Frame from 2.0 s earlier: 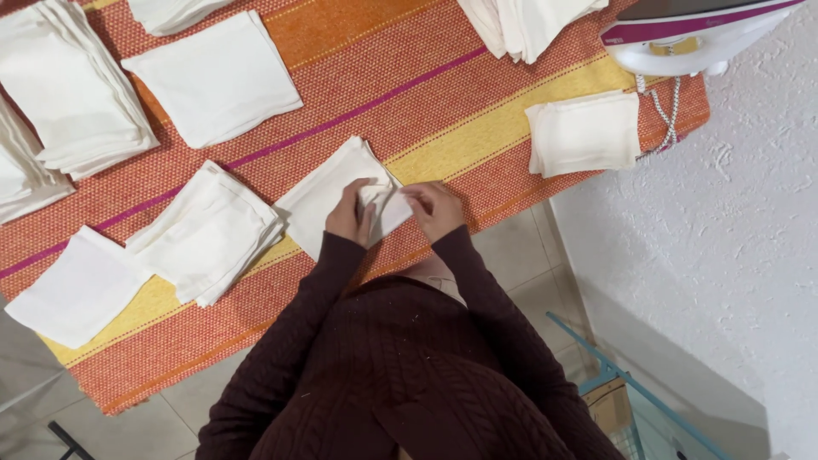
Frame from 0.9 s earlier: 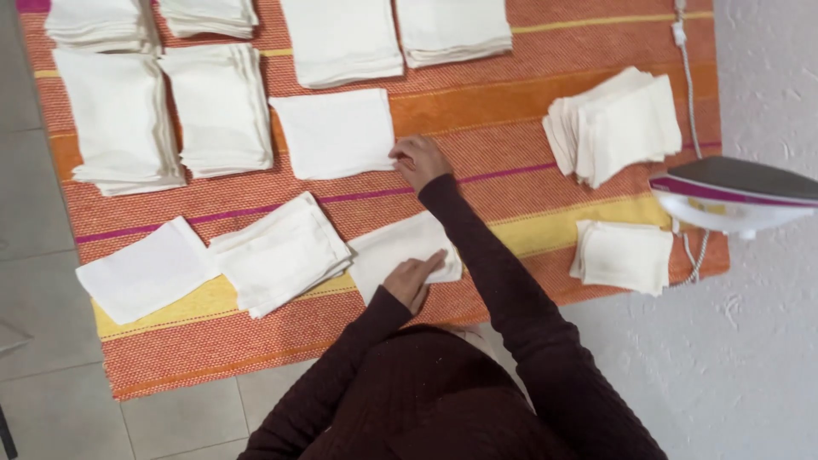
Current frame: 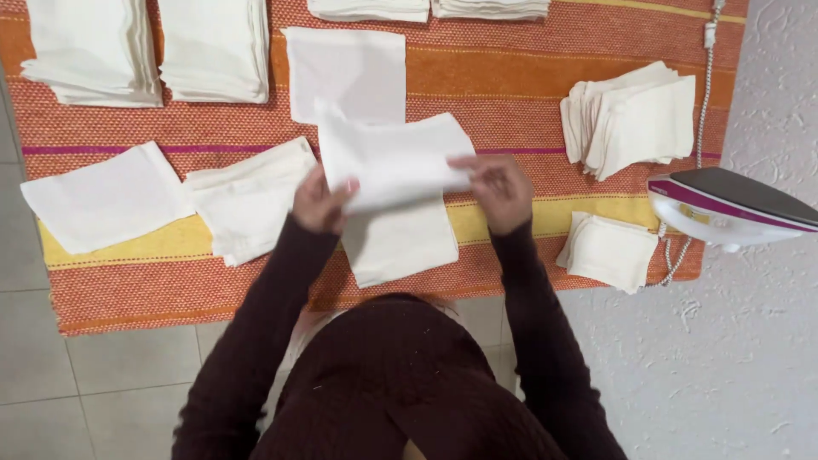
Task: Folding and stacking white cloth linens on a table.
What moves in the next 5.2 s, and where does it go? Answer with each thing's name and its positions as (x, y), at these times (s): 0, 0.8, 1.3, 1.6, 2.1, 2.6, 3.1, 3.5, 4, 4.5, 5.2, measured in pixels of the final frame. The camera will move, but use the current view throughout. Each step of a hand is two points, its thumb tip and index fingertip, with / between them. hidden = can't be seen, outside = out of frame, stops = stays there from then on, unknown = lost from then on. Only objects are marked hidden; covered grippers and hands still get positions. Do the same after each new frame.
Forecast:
small stack of cream cloths: (403, 243) (399, 216) (408, 209) (461, 108) (467, 69) stops
white cloth square: (394, 160) (388, 257) (302, 281) (299, 285) (303, 271) (421, 238) (425, 205) (402, 199) (402, 199) (402, 199) hidden
thin pinkish-white cloth square: (348, 74) (348, 74) (348, 74) (348, 74) (348, 74) (348, 74) (348, 74) (348, 74) (363, 93) (426, 177) (413, 190)
white hemmed rectangular cloths: (249, 201) (249, 201) (249, 201) (249, 201) (249, 201) (249, 201) (249, 201) (249, 201) (249, 201) (249, 201) (260, 185)
left hand: (354, 186)/(351, 168) (351, 274)/(346, 257) (280, 300)/(278, 275) (285, 293)/(289, 271) (296, 276)/(305, 256) (397, 232)/(405, 218) (369, 216)/(367, 182) (325, 219)/(313, 199) (339, 115)/(354, 118) (383, 187)/(376, 161) (316, 222)/(303, 205)
right hand: (467, 179)/(471, 177) (442, 232)/(461, 210) (437, 192)/(469, 157) (480, 83)/(504, 41) (511, 101)/(535, 73) (455, 224)/(458, 212) (478, 197)/(482, 186) (388, 144)/(385, 119) (411, 121)/(399, 121) (475, 222)/(465, 219) (336, 204)/(351, 203)

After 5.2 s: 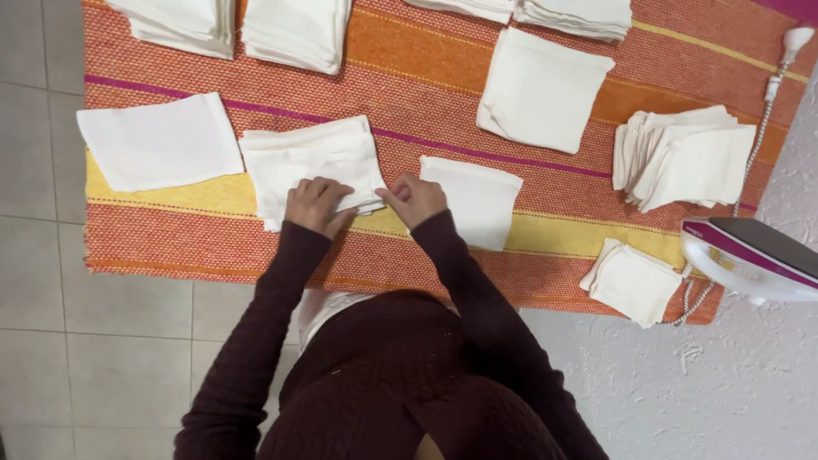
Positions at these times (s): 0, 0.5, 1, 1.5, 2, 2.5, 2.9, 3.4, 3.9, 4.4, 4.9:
white hemmed rectangular cloths: (313, 167) (303, 163) (125, 204) (164, 216) stops
bunch of cream cloth squares: hidden hidden (318, 172) (315, 177) (315, 179) (318, 176) (311, 179) (313, 181) (313, 180) (310, 192) (304, 246)
left hand: (362, 213)/(353, 195) (295, 178)/(295, 165) (162, 221)/(144, 193) (332, 198)/(338, 193) (341, 172)/(340, 171) (331, 171)/(339, 173) (337, 172)/(339, 171) (331, 167)/(338, 167) (325, 175)/(340, 177) (326, 211)/(334, 216) (324, 264)/(342, 250)
right hand: (384, 198)/(397, 200) (377, 170)/(378, 159) (354, 131)/(357, 124) (371, 160)/(367, 151) (356, 164)/(359, 156) (360, 134)/(364, 124) (356, 161)/(366, 161) (351, 140)/(350, 124) (364, 134)/(364, 126) (355, 169)/(359, 146) (350, 289)/(322, 245)

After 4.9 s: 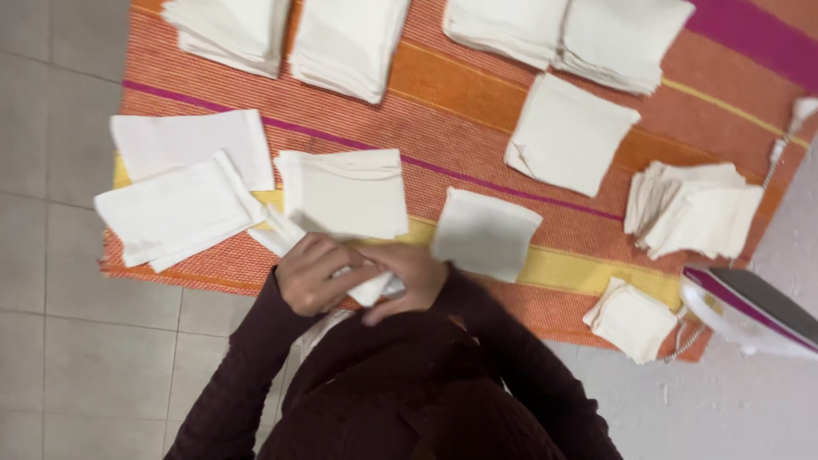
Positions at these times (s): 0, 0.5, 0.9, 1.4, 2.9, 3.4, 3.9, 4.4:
bunch of cream cloth squares: (335, 263) (432, 311) (473, 312) (489, 297) (502, 247) stops
thin white cloth square: (344, 197) (344, 197) (344, 197) (344, 197) (357, 212) (355, 259) (372, 289) (372, 289)
left hand: (357, 284)/(372, 270) (434, 311)/(426, 303) (478, 327)/(485, 307) (489, 271)/(489, 259) (307, 210)/(308, 204) (303, 248)/(309, 241) (328, 213)/(293, 191) (317, 203)/(309, 205)
right hand: (376, 309)/(351, 263) (438, 327)/(445, 295) (479, 319)/(491, 299) (524, 307)/(527, 298) (386, 245)/(382, 230) (395, 288)/(388, 288) (391, 224)/(385, 206) (393, 207)/(384, 179)

